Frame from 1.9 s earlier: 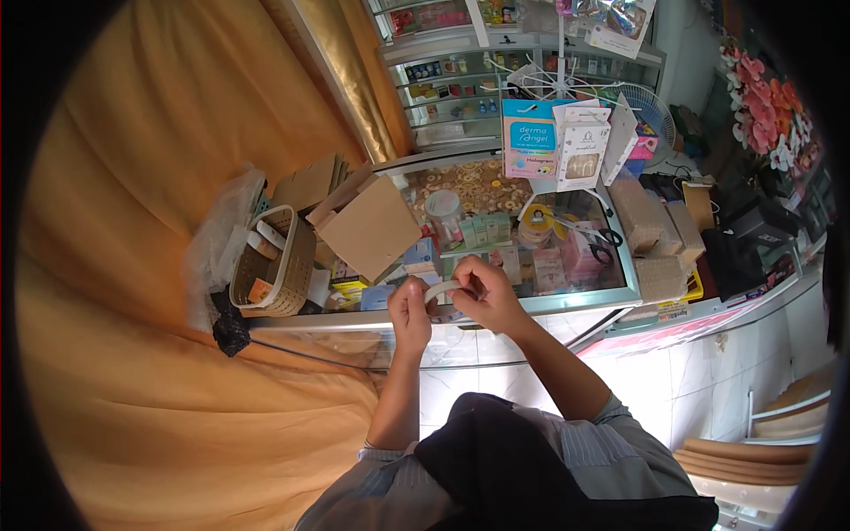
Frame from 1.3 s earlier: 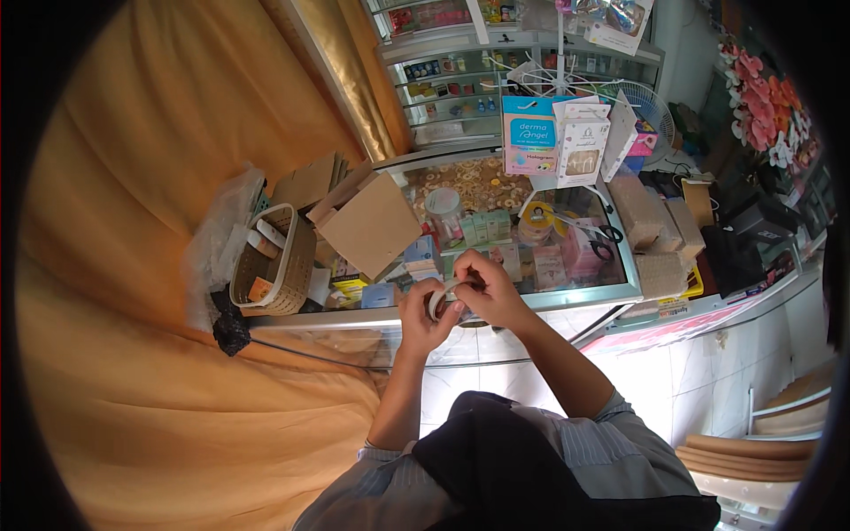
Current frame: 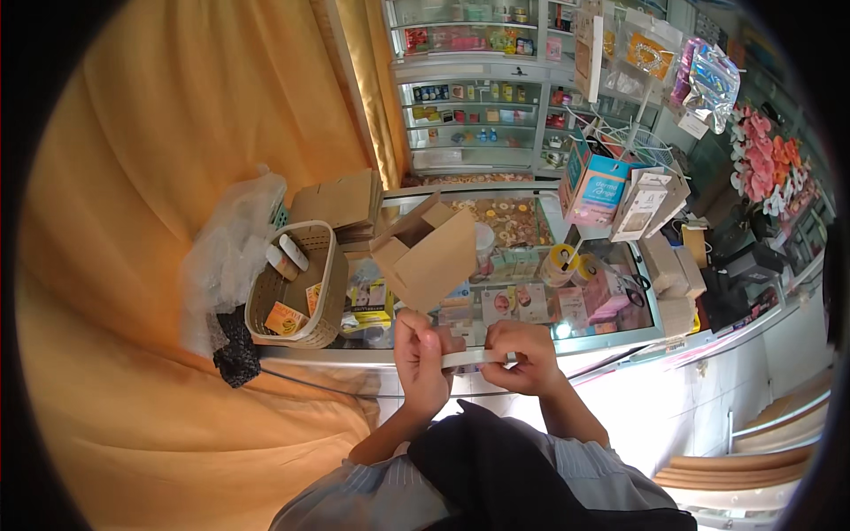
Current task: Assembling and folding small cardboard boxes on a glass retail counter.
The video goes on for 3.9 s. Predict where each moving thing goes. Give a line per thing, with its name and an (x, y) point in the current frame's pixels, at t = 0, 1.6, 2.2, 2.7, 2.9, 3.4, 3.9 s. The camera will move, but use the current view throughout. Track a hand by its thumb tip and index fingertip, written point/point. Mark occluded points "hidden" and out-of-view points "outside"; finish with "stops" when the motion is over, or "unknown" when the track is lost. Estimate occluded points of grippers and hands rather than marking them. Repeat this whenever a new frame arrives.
thin white tape roll: (467, 360) (486, 341) (499, 335) (497, 332) (494, 337) (487, 339) (486, 329)
left hand: (431, 329)/(432, 338) (478, 340)/(469, 328) (478, 377)/(466, 358) (460, 408)/(467, 381) (466, 389)/(468, 371) (479, 321)/(472, 308) (471, 318)/(471, 305)
right hand: (479, 363)/(497, 360) (488, 340)/(503, 329) (500, 321)/(514, 311) (498, 321)/(510, 309) (496, 323)/(511, 315) (491, 326)/(496, 317) (485, 322)/(497, 313)

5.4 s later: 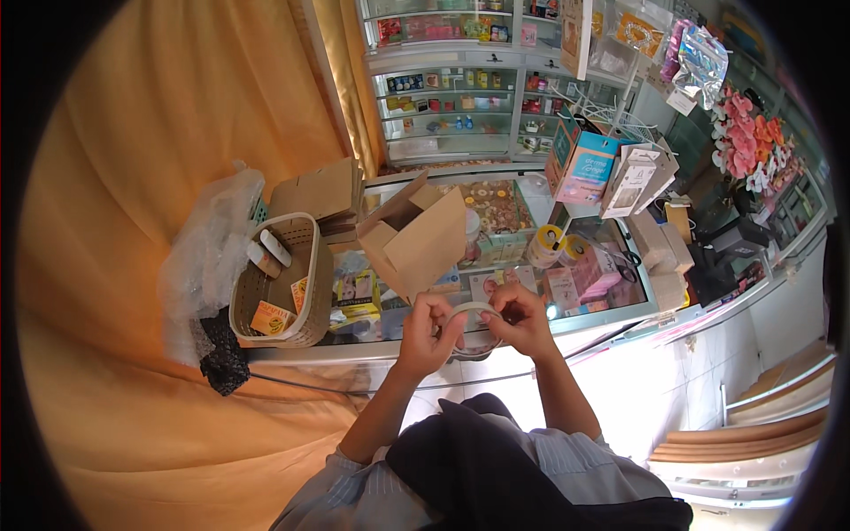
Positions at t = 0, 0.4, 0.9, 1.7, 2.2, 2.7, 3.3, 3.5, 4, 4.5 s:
left hand: (459, 313)/(445, 309) (468, 317)/(459, 330) (453, 312)/(447, 328) (460, 315)/(461, 322) (476, 348)/(474, 320) (475, 344)/(472, 323) (479, 350)/(475, 325) stops
right hand: (485, 318)/(498, 309) (475, 330)/(483, 321) (474, 327)/(484, 319) (480, 328)/(493, 319) (479, 338)/(487, 326) stops

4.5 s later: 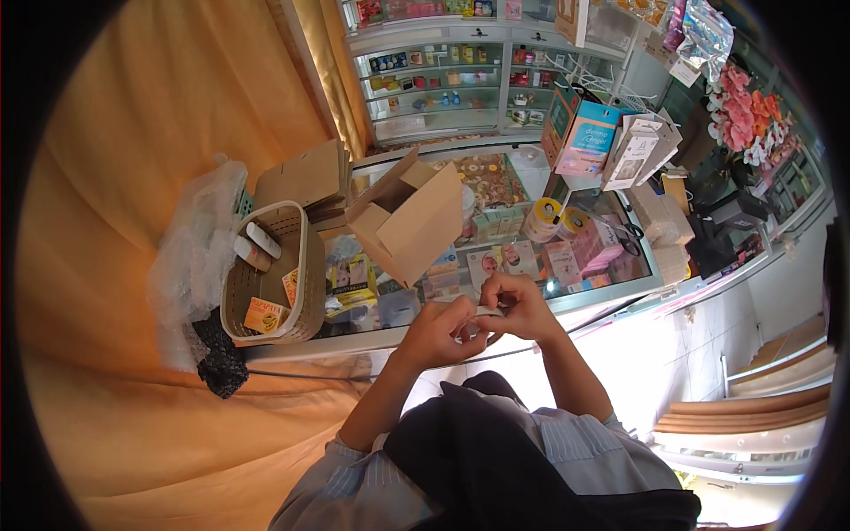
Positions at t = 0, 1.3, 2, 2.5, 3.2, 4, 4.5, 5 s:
left hand: (483, 336)/(476, 311) (488, 333)/(469, 306) (486, 335)/(475, 309) (487, 334)/(477, 306) (482, 320)/(466, 305) (480, 320)/(460, 319) (480, 322)/(459, 324) (482, 320)/(465, 317)

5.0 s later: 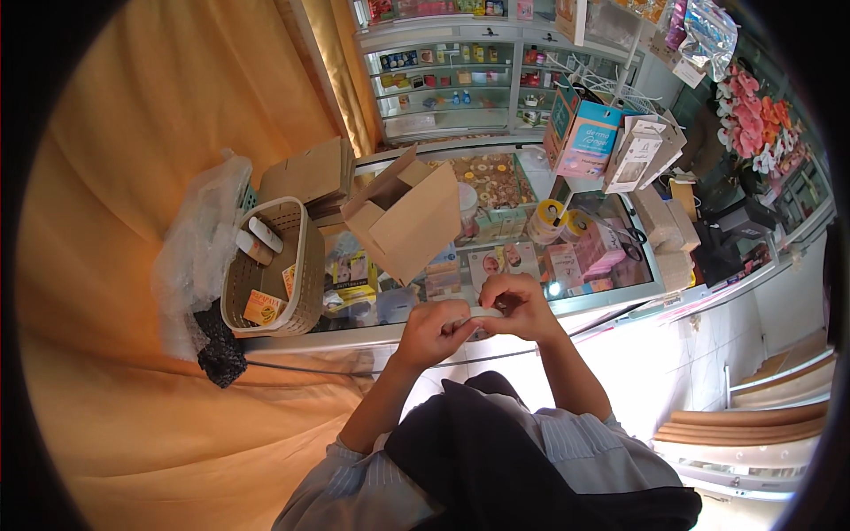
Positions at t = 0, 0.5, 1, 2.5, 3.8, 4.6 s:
thin white tape roll: (481, 317) (477, 314) (471, 304) (434, 386) (449, 400) (443, 414)
left hand: (477, 321)/(459, 317) (476, 320)/(451, 316) (446, 304)/(455, 313) (387, 355)/(409, 370) (418, 422)/(412, 394) (429, 426)/(401, 422)
right hand: (478, 324)/(488, 309) (479, 322)/(487, 305) (477, 317)/(487, 283) (457, 394)/(469, 383) (470, 404)/(503, 392) (459, 421)/(489, 410)

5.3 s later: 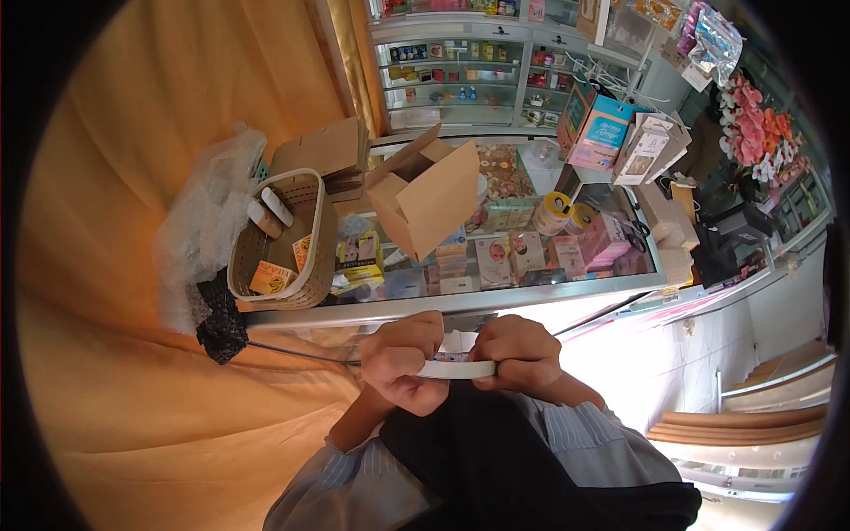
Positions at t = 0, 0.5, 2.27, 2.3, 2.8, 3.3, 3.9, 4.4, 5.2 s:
thin white tape roll: (456, 366) (433, 364) (441, 367) (442, 367) (419, 355) (438, 350) (424, 367) (414, 351) (438, 363)
left hand: (450, 368)/(418, 366) (422, 378)/(386, 361) (427, 393)/(410, 370) (429, 393)/(412, 371) (395, 371)/(370, 336) (409, 333)/(373, 325) (376, 343)/(357, 331) (380, 340)/(375, 332) (428, 391)/(421, 366)
right hand: (468, 380)/(496, 369) (454, 380)/(470, 370) (437, 383)/(476, 372) (437, 383)/(475, 371) (431, 365)/(457, 355) (450, 366)/(471, 357) (445, 384)/(464, 376) (431, 371)/(456, 365) (436, 380)/(459, 367)

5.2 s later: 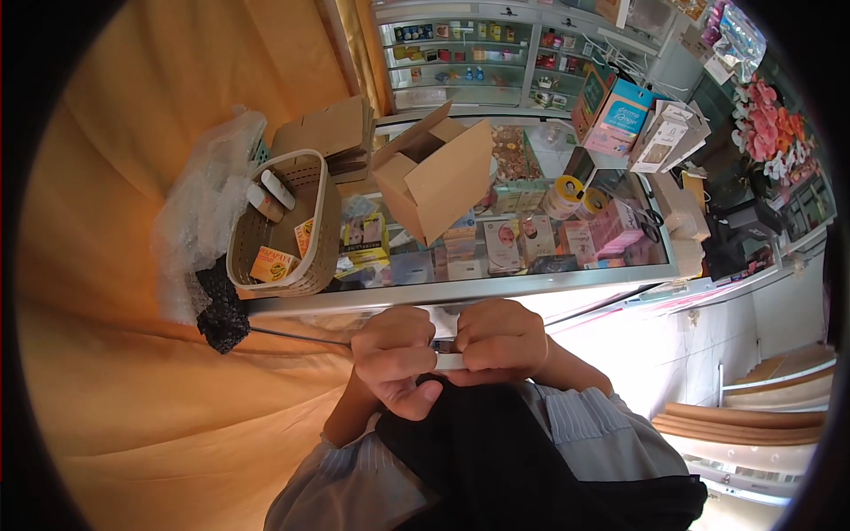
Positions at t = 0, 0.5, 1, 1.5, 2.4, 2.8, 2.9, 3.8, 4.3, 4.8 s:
thin white tape roll: (448, 357) (426, 352) (427, 357) (434, 361) (456, 359) (439, 360) (434, 353) (478, 369) (464, 369) (459, 362)
left hand: (437, 387)/(430, 361) (437, 391)/(404, 338) (435, 395)/(414, 344) (434, 404)/(414, 354) (447, 385)/(438, 359) (436, 384)/(412, 357) (429, 373)/(400, 342) (476, 377)/(448, 376) (467, 384)/(435, 371) (459, 374)/(447, 363)
right hand: (446, 374)/(470, 362) (445, 365)/(454, 364) (440, 364)/(455, 364) (440, 366)/(453, 363) (443, 372)/(481, 359) (445, 369)/(471, 359) (448, 364)/(468, 357) (485, 383)/(516, 369) (469, 381)/(496, 370) (458, 375)/(475, 368)

